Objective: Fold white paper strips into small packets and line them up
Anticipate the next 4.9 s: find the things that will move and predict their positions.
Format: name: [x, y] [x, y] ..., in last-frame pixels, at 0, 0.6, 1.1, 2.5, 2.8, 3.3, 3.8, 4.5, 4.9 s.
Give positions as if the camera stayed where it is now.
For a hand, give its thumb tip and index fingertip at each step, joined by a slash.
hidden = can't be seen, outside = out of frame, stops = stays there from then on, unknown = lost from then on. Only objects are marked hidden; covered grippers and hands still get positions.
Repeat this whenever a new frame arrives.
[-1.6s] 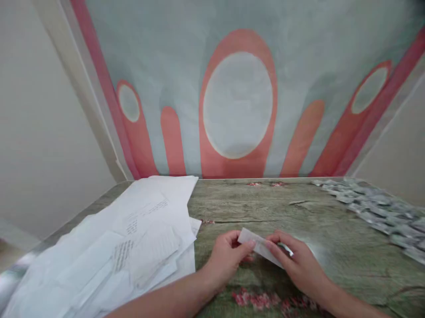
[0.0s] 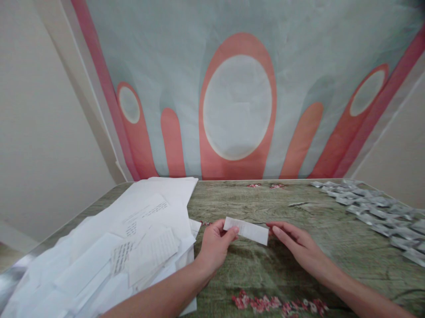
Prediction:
white paper strip with writing: [247, 231] [256, 237] [256, 235] [258, 248] [258, 250] [254, 248] [261, 260] [257, 253] [254, 249]
left hand: [239, 227]/[238, 229] [241, 229]/[246, 229] [240, 235]/[236, 215] [249, 250]/[243, 242] [250, 254]/[245, 251] [248, 257]/[253, 257] [244, 259]/[252, 255] [251, 273]/[254, 250] [258, 270]/[254, 252]
right hand: [276, 231]/[267, 226] [269, 238]/[269, 246] [271, 237]/[270, 245] [269, 250]/[267, 252] [268, 252]/[265, 254] [267, 261]/[259, 256] [275, 259]/[260, 260] [275, 258]/[259, 256] [271, 262]/[262, 263]

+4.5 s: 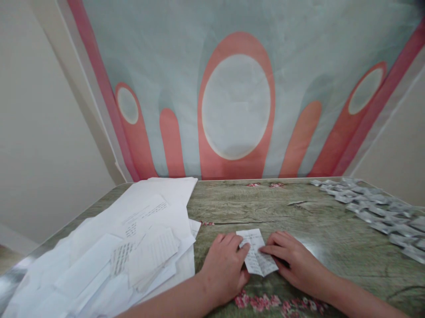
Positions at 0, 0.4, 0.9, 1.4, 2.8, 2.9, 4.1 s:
white paper strip with writing: [256, 252] [254, 248] [254, 242] [255, 240] [255, 242] [255, 242] [250, 235]
left hand: [251, 272]/[254, 249] [257, 269]/[254, 252] [245, 246]/[243, 254] [266, 277]/[263, 250] [265, 282]/[260, 247] [265, 283]/[260, 247] [259, 268]/[254, 239]
right hand: [275, 257]/[259, 255] [271, 261]/[261, 262] [264, 239]/[269, 250] [263, 238]/[265, 246] [266, 248]/[257, 238] [266, 248]/[258, 236] [268, 254]/[252, 249]

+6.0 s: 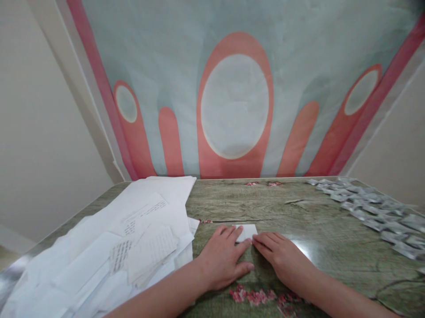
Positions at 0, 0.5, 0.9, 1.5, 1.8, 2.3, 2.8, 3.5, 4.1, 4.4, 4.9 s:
left hand: [255, 268]/[252, 242] [248, 262]/[240, 242] [247, 261]/[241, 243] [243, 254]/[242, 247] [248, 259]/[249, 249] [248, 259]/[248, 249] [250, 266]/[250, 252] [253, 271]/[252, 248] [251, 267]/[248, 254] [251, 268]/[248, 253] [251, 267]/[250, 248]
right hand: [266, 252]/[252, 244] [265, 252]/[253, 244] [265, 250]/[253, 246] [263, 251]/[253, 246] [262, 256]/[252, 251] [263, 255]/[251, 248] [262, 256]/[251, 248] [261, 243]/[255, 245] [256, 241]/[256, 245] [253, 235]/[255, 240] [254, 237]/[255, 239]

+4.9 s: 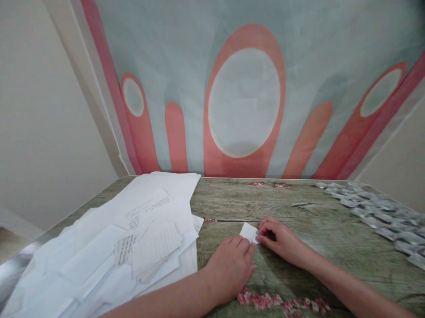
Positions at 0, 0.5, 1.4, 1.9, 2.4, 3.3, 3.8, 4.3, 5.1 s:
left hand: [257, 269]/[256, 249] [258, 270]/[255, 252] [256, 268]/[258, 247] [257, 268]/[259, 245] [257, 268]/[258, 247] [257, 265]/[257, 246] [257, 265]/[254, 249] [244, 246]/[245, 244] [249, 254]/[247, 255]
right hand: [259, 238]/[261, 240] [259, 237]/[261, 241] [259, 237]/[260, 239] [259, 239]/[258, 232] [266, 237]/[265, 219] [266, 248]/[258, 240] [266, 249]/[255, 240] [264, 252]/[253, 240] [266, 251]/[251, 242]

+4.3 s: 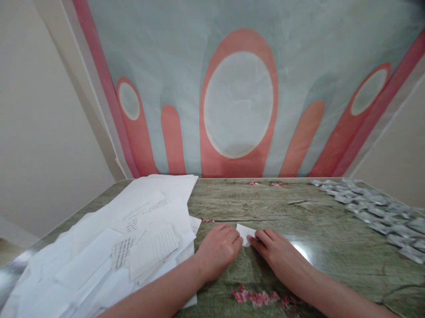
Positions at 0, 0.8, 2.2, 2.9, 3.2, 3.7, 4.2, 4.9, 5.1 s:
left hand: [240, 245]/[241, 243] [245, 253]/[244, 254] [247, 246]/[248, 249] [245, 241]/[246, 244] [245, 242]/[246, 240] [246, 245]/[251, 244] [259, 271]/[251, 244] [253, 266]/[247, 238] [253, 266]/[246, 238]
right hand: [261, 251]/[250, 239] [263, 250]/[248, 242] [258, 246]/[253, 244] [272, 248]/[249, 239] [288, 258]/[250, 244] [287, 262]/[249, 244] [282, 264]/[249, 244] [276, 263]/[248, 245] [275, 263]/[248, 246]

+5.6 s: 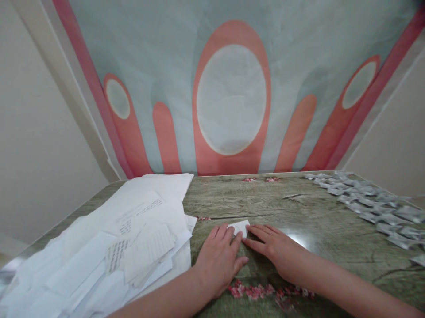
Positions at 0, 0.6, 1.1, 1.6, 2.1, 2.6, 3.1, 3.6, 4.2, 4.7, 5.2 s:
left hand: [249, 260]/[244, 235] [245, 256]/[243, 233] [245, 264]/[242, 238] [240, 258]/[240, 237] [232, 244]/[231, 237] [232, 232]/[229, 225] [233, 233]/[230, 227] [232, 232]/[229, 225] [232, 233]/[231, 226] [234, 234]/[236, 226] [235, 233]/[241, 228]
right hand: [271, 258]/[243, 240] [262, 256]/[240, 242] [260, 253]/[241, 241] [259, 252]/[241, 242] [258, 251]/[240, 243] [256, 248]/[239, 238] [253, 246]/[237, 238] stops

